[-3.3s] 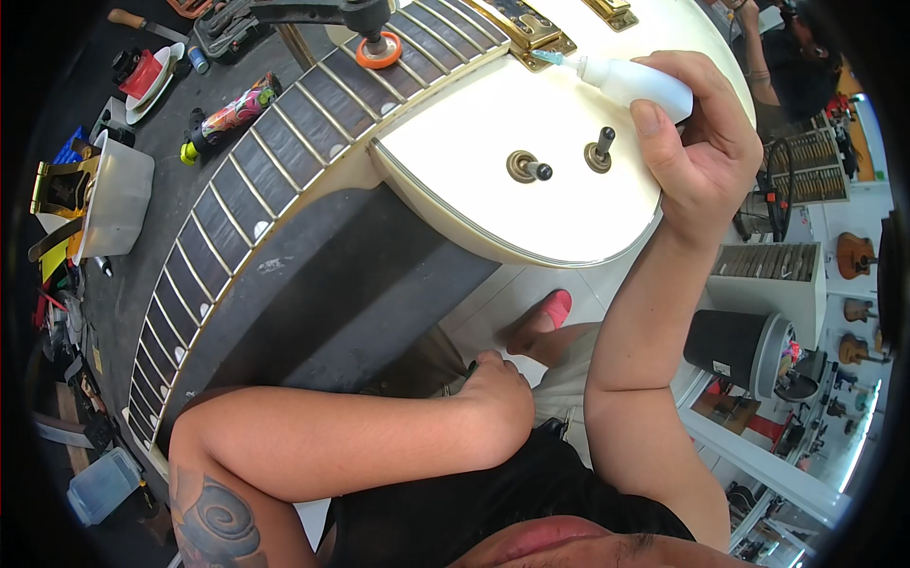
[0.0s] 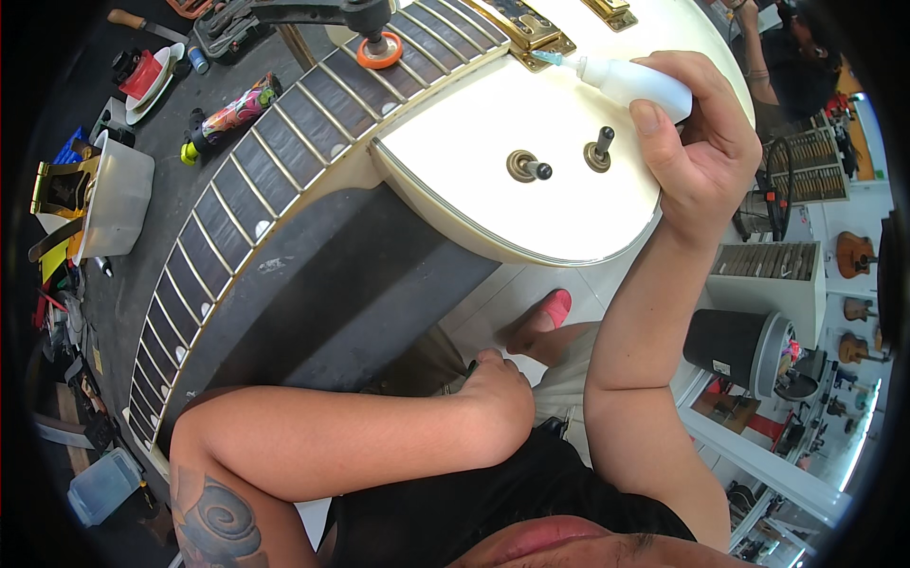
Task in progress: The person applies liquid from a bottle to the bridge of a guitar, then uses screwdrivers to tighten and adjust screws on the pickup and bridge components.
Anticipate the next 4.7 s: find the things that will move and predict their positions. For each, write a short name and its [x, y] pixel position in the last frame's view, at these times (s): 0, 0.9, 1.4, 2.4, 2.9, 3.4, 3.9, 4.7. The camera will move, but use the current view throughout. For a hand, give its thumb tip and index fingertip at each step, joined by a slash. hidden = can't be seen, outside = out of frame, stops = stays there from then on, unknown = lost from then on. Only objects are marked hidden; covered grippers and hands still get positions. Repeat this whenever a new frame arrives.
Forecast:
white needle-tip glue bottle: hidden [671, 80] [672, 81] [674, 82] [641, 90] [633, 88] [631, 87] hidden

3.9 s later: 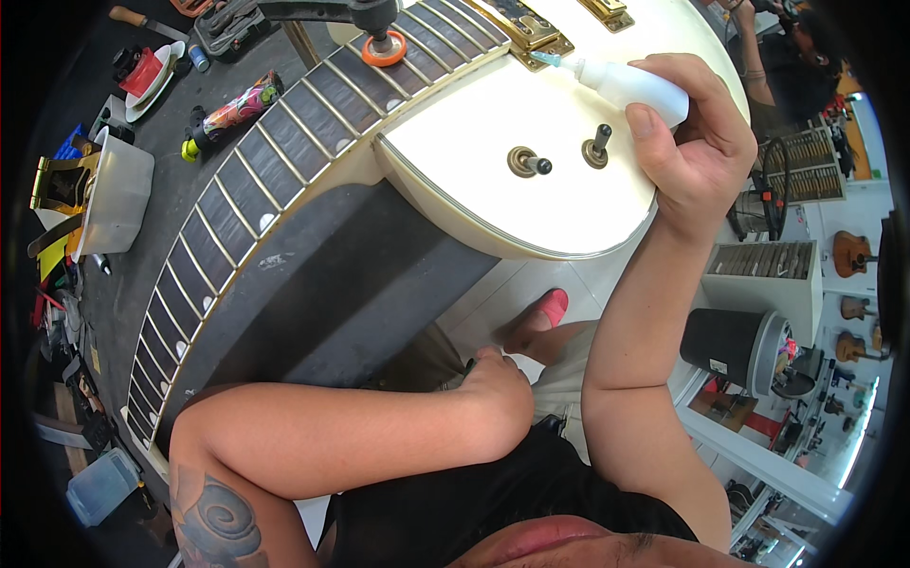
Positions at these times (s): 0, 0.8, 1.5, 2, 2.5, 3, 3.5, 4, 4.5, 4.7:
white needle-tip glue bottle: [631, 87] hidden hidden hidden [633, 87] [644, 88] [655, 90] [673, 87] [658, 90] [648, 90]

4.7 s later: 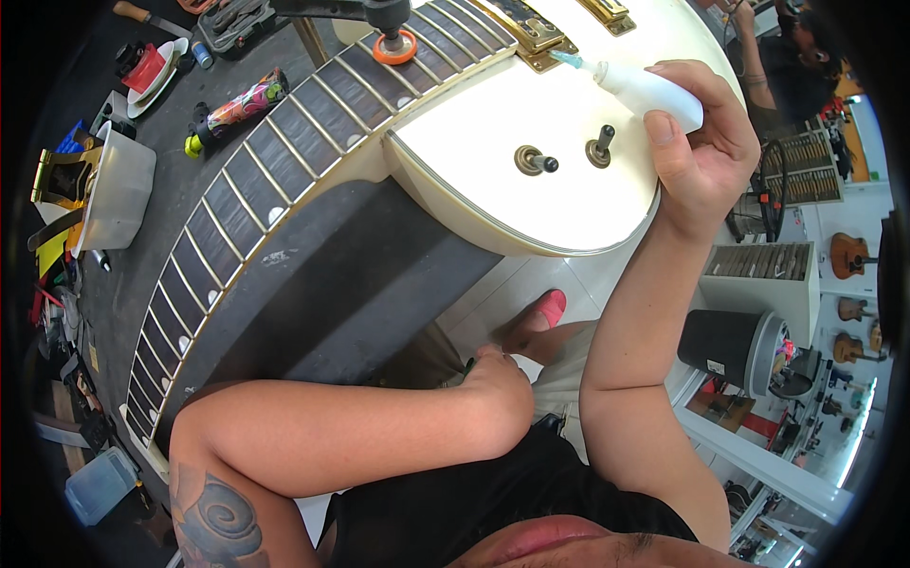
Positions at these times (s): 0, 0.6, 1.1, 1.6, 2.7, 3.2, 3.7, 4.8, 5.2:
right hand: [651, 114]/[662, 76] [640, 112]/[652, 75] stops

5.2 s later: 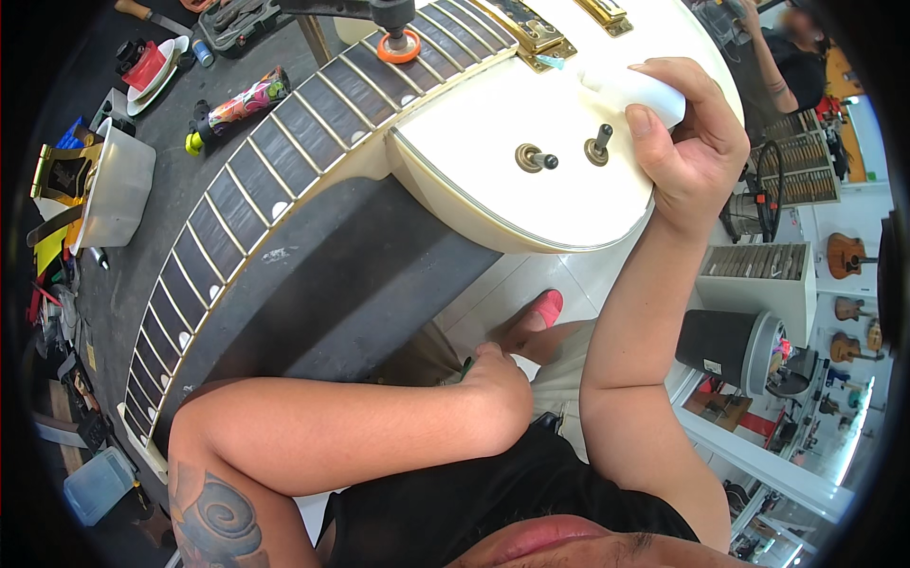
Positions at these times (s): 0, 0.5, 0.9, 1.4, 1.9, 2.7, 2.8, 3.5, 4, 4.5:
white needle-tip glue bottle: [630, 89] [655, 89] [655, 89] [646, 92] [626, 94] [620, 92] [619, 92] [612, 90] [614, 92] [627, 93]
right hand: [632, 110]/[646, 73] [652, 110]/[667, 74] [654, 109]/[668, 74] [650, 111]/[660, 75] [633, 117]/[643, 75] unknown

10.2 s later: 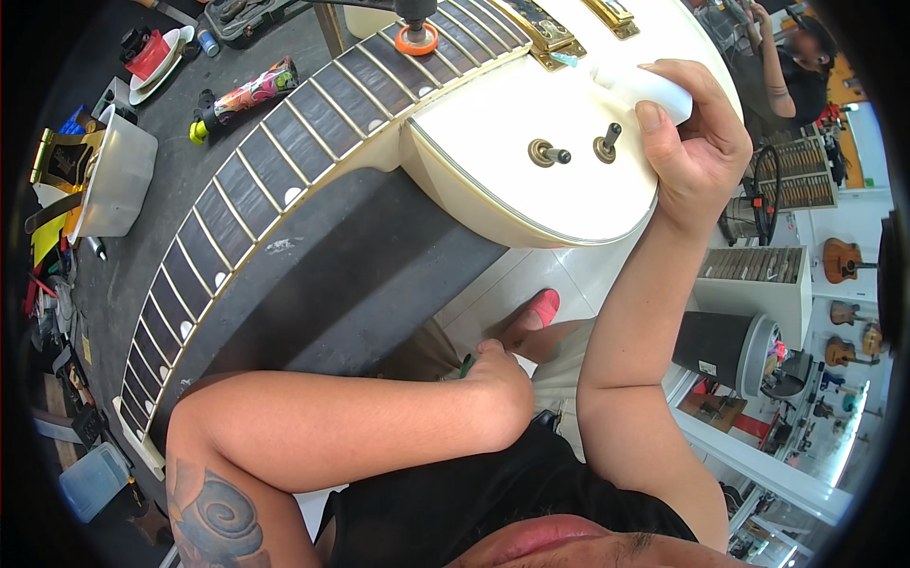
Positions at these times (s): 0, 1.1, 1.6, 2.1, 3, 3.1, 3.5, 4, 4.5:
white needle-tip glue bottle: hidden [668, 90] [662, 91] [603, 113] [571, 114] [572, 113] [572, 109] stops

